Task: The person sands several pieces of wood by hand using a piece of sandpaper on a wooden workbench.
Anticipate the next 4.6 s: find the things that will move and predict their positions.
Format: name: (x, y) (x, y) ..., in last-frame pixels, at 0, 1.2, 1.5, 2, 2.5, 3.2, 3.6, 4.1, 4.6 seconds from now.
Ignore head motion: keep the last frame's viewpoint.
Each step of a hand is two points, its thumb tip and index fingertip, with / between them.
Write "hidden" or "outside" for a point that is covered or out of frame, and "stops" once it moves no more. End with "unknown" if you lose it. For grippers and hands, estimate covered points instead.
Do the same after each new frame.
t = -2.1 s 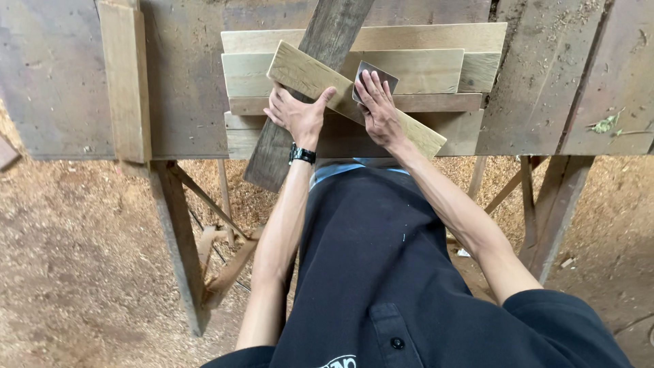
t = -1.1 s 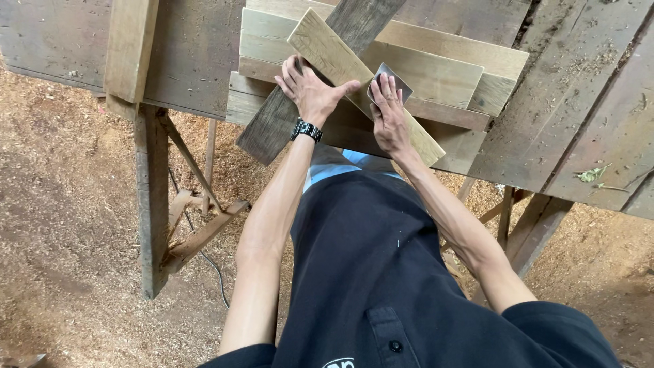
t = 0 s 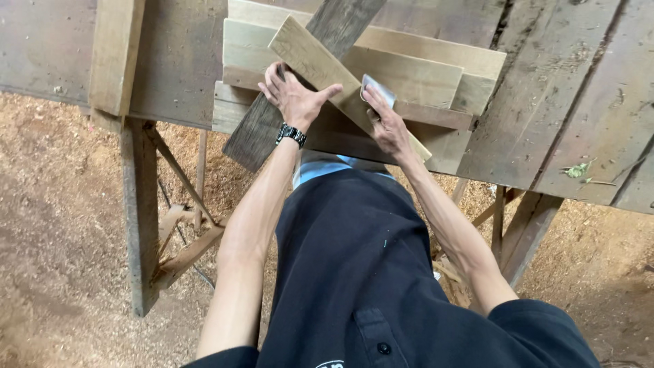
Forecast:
piece of dark sandpaper: (378, 94) (380, 82) (382, 84) (381, 76) (374, 71) (367, 78) (375, 68) (372, 70) (378, 64)
left hand: (341, 86)/(279, 63) (341, 78)/(280, 56) (342, 76)/(279, 53) (348, 76)/(289, 56) (350, 79)/(287, 57) stops
right hand: (368, 111)/(362, 90) (368, 98)/(365, 76) (375, 105)/(365, 82) (371, 93)/(362, 70) (365, 84)/(360, 58) (367, 85)/(362, 62) (367, 79)/(363, 58) (376, 82)/(378, 78) (368, 80)/(370, 74)

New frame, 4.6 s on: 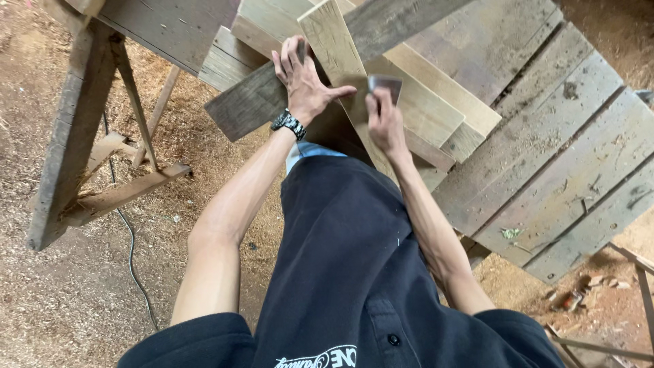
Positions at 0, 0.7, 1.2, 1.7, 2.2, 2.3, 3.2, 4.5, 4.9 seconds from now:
piece of dark sandpaper: (384, 89) (377, 95) (381, 105) (380, 82) (382, 105) (384, 101) (383, 96) (381, 84) (381, 97)
right hand: (370, 99)/(373, 94) (379, 81)/(377, 84) (381, 95)/(379, 98) (383, 77)/(382, 82) (382, 88)/(384, 94) (383, 81)/(384, 87) (385, 72)/(385, 78) (384, 74)/(385, 82) (384, 80)/(386, 87)

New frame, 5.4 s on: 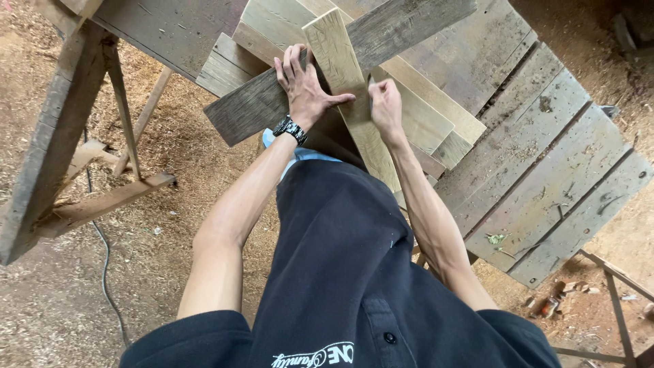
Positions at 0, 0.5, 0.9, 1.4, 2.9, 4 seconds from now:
piece of dark sandpaper: (370, 93) (373, 105) (372, 99) (373, 109) (370, 103) (371, 79)
right hand: (373, 85)/(374, 92) (373, 82)/(375, 88) (374, 83)/(374, 90) (378, 82)/(379, 90) (380, 72)/(380, 80) (374, 74)/(376, 82)

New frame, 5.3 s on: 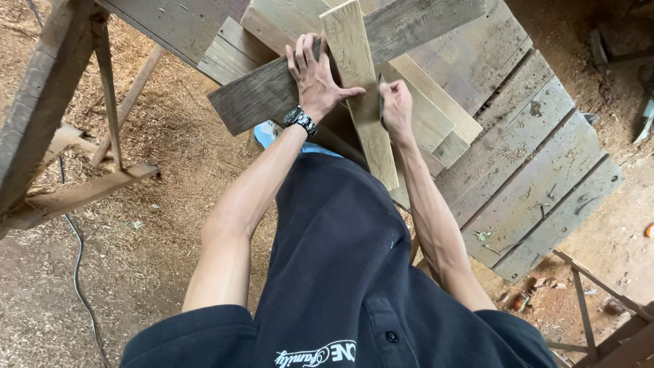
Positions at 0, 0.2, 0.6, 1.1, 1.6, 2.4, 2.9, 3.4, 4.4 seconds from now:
piece of dark sandpaper: (381, 99) (383, 102) (379, 106) (380, 99) (379, 93) (376, 104) (362, 99) (366, 97) (374, 99)
right hand: (384, 84)/(384, 91) (385, 88)/(385, 95) (386, 83)/(387, 91) (381, 87)/(382, 92) (381, 73)/(380, 80) (378, 81)/(379, 90) (370, 80)/(371, 89) (381, 72)/(380, 83) (378, 75)/(378, 85)

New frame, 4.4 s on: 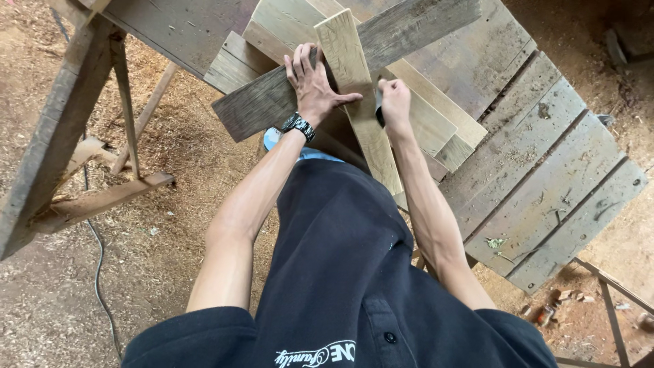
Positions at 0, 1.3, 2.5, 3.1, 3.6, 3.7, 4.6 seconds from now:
piece of dark sandpaper: (379, 104) (373, 113) (378, 103) (377, 99) (378, 102) (373, 94) (356, 106)
left hand: (362, 100)/(314, 54) (362, 99)/(314, 45) (362, 99)/(313, 44) (361, 101)/(314, 44) (358, 98)/(308, 42) (357, 100)/(307, 46) (337, 106)/(292, 51)
right hand: (382, 81)/(382, 91) (377, 93)/(378, 102) (379, 77)/(380, 87) (376, 90)/(372, 94) (373, 103)/(374, 94) (370, 92)/(366, 101) (346, 96)/(357, 86)

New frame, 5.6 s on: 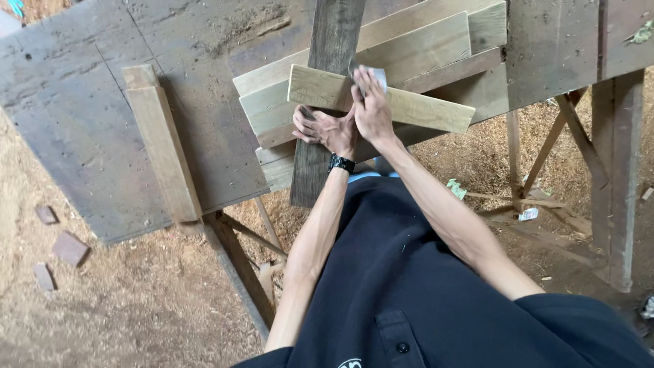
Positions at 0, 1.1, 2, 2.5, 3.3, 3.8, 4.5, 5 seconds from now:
piece of dark sandpaper: (371, 80) (356, 86) (355, 86) (359, 91) (356, 92) (353, 85) (363, 89) (359, 86)
right hand: (355, 90)/(356, 71) (351, 85)/(355, 77) (349, 85)/(353, 82) (351, 89)/(355, 80) (350, 93)/(353, 81) (348, 83)/(351, 78) (351, 98)/(352, 85) (350, 84)/(355, 74)

